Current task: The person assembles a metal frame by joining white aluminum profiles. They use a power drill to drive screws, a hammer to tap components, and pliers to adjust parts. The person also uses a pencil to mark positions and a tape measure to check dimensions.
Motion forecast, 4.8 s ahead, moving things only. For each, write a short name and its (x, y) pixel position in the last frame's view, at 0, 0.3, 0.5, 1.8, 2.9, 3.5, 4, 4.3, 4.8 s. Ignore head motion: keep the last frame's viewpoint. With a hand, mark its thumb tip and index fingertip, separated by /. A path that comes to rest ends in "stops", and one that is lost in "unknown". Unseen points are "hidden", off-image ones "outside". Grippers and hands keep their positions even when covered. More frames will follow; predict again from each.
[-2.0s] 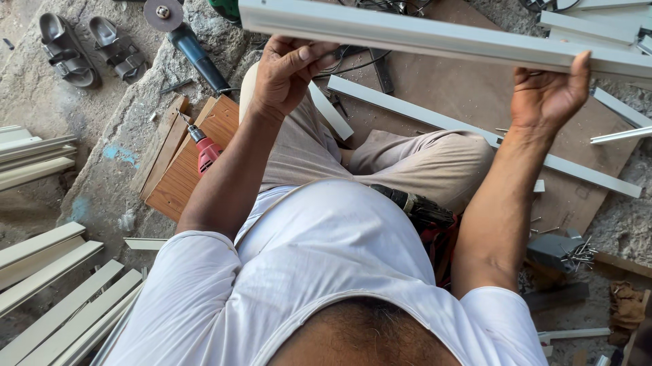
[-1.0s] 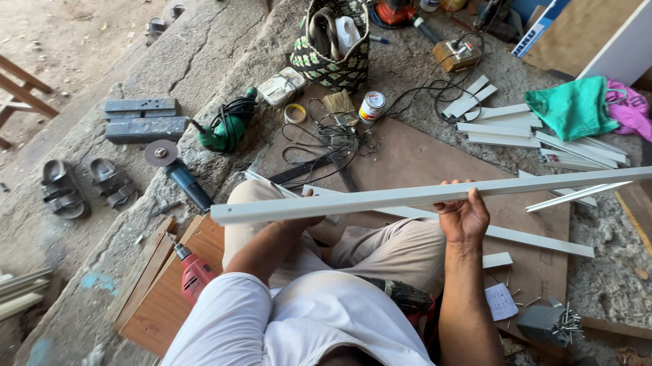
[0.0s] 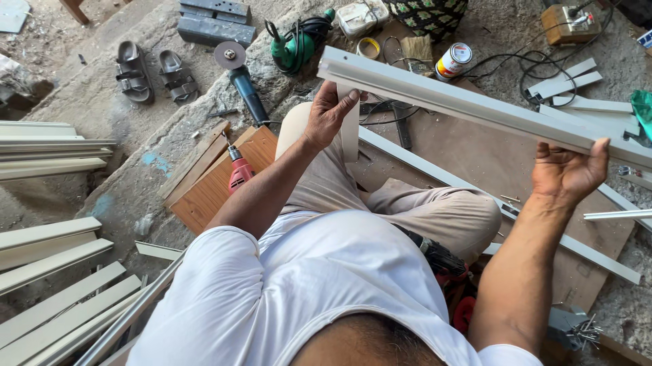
long white aluminum profile with end hole: (545, 128) (548, 124) (548, 127) (540, 131) (569, 135) (567, 139) (575, 143) (569, 139) (556, 141)
short white aluminum profile: (349, 124) (342, 123) (349, 121) (354, 112) (351, 96) (334, 105) (326, 83) (314, 106) (319, 108)
left hand: (354, 95)/(355, 86) (348, 94)/(353, 86) (346, 96)/(347, 86) (374, 105)/(360, 81) (304, 54)/(310, 63) (285, 86)/(293, 88) (305, 96)/(301, 84) (321, 130)/(327, 110) (325, 176)/(320, 154)
right hand: (610, 137)/(583, 131) (609, 133)/(583, 127) (603, 132)/(580, 127) (587, 126)/(569, 115) (629, 128)/(610, 117) (630, 133)/(603, 132) (637, 133)/(606, 147) (633, 140)/(615, 127) (612, 135)/(599, 119)

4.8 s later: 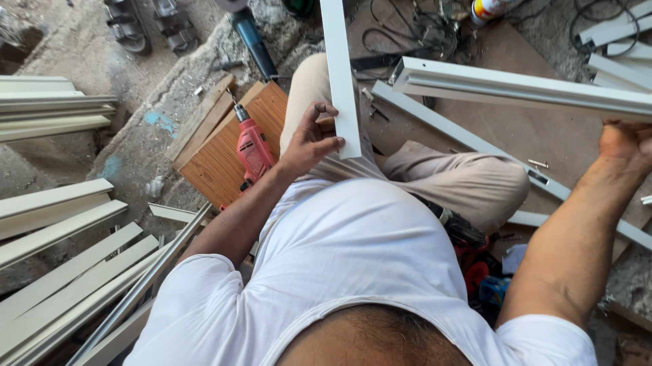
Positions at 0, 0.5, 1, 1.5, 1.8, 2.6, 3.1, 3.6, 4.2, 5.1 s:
long white aluminum profile with end hole: (611, 101) (632, 95) (635, 94) (651, 95) (639, 102) (592, 107) (616, 104) (616, 105) (629, 106) (579, 80)
short white aluminum profile: (339, 66) (356, 3) (338, 21) (372, 71) (381, 78) (365, 75) (361, 63) (356, 48) (375, 60) hidden
left hand: (341, 141)/(335, 115) (359, 102)/(331, 45) (367, 81)/(364, 57) (377, 87)/(376, 65) (383, 89)/(384, 58) (373, 77)/(376, 54) (360, 68)/(369, 18) (372, 51)/(378, 19) (373, 48)/(382, 16) (390, 45)/(395, 22)
right hand: outside outside outside outside outside outside/(646, 98) (643, 107)/(638, 99) outside/(644, 92) (636, 118)/outside (398, 50)/(397, 8)

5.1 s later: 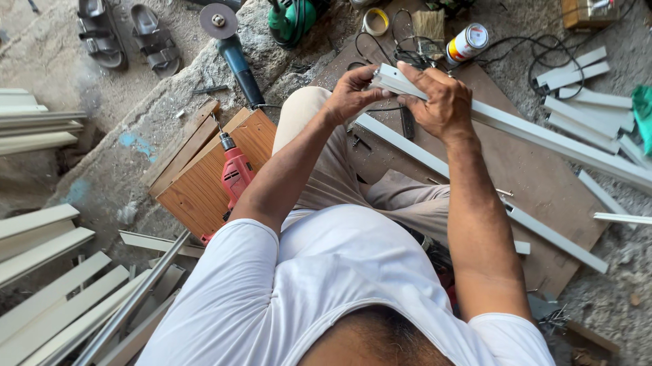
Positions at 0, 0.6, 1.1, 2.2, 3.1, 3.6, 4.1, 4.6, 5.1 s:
long white aluminum profile with end hole: (555, 141) (564, 143) (564, 144) (468, 114) (490, 118) (606, 160) (614, 152) (613, 157) (613, 162)
short white aluminum profile: hidden hidden hidden hidden (356, 103) (394, 114) (392, 109) (378, 112) (378, 116)
small bunch of metal screws: hidden hidden hidden hidden hidden hidden (490, 223) (501, 208) (518, 184)
left hand: (389, 92)/(394, 72) (387, 90)/(393, 75) (390, 91)/(396, 77) (366, 86)/(380, 62) (337, 73)/(347, 58) (393, 87)/(404, 60) (400, 78)/(414, 52) (396, 80)/(409, 54) (399, 88)/(410, 60)
right hand: (398, 100)/(400, 64) (401, 98)/(402, 60) (402, 100)/(405, 64) (403, 98)/(423, 59) (488, 243)/(493, 244) (485, 226)/(489, 225) (492, 226)/(510, 223) (505, 224)/(506, 218) (534, 181)/(532, 174)

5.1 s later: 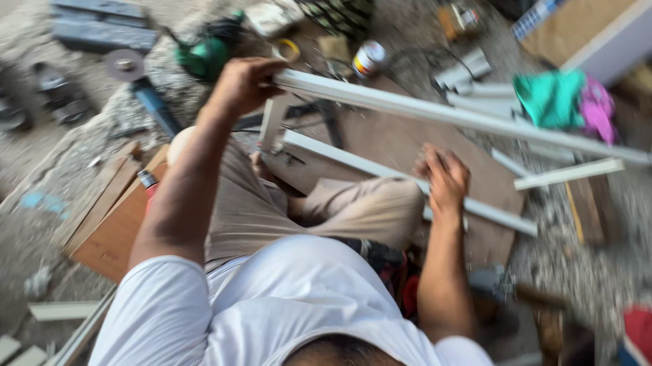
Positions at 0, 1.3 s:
long white aluminum profile with end hole: (479, 122) (401, 115)
small bunch of metal screws: (420, 163) (455, 182)
left hand: (285, 91)/(286, 64) (268, 93)/(267, 67)
right hand: (431, 156)/(429, 151) (451, 179)/(459, 181)

